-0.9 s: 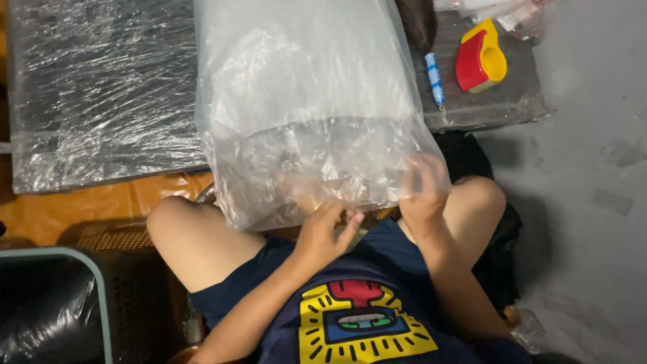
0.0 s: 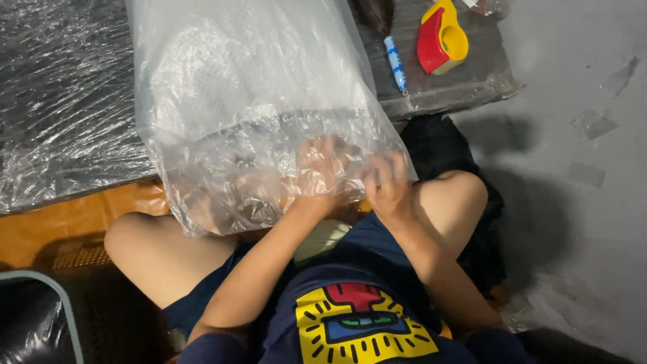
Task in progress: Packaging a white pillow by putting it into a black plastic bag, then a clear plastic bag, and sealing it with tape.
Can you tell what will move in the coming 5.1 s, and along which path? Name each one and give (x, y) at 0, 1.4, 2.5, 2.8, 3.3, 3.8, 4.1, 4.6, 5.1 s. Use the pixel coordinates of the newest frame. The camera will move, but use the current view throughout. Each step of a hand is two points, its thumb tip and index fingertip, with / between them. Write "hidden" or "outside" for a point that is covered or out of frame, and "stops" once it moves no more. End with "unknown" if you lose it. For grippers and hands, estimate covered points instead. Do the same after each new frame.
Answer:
clear plastic bag: (265, 116) (270, 104) (273, 99) stops
grey tube nozzle: hidden (392, 194) (380, 181) (377, 178) (397, 192) (369, 176) stops
left hand: (362, 189)/(355, 151) (369, 170)/(353, 127) (348, 168)/(342, 175) (343, 167)/(343, 171) (347, 163)/(348, 174) (342, 165)/(333, 163) (345, 165)/(341, 171) (347, 165)/(335, 164) (351, 161)/(349, 173)
right hand: (372, 165)/(370, 160) (399, 160)/(406, 145) (362, 149)/(347, 150) (376, 166)/(394, 149) (393, 210)/(411, 186) (375, 185)/(380, 161) (375, 177)/(383, 149) (371, 172)/(379, 149) (370, 170)/(381, 149)

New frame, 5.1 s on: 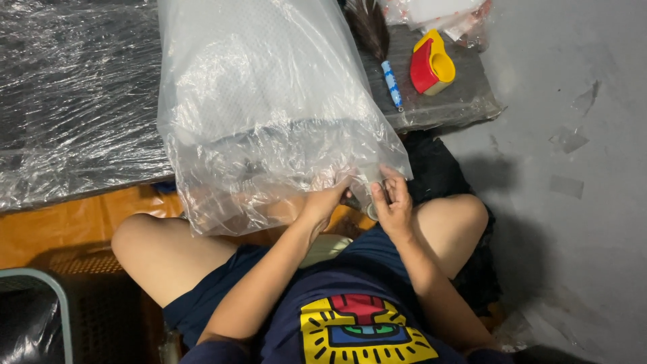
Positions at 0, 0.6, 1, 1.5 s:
left hand: (353, 178)/(351, 190) (356, 181)/(345, 172) (353, 183)/(342, 173) (354, 185)/(343, 200)

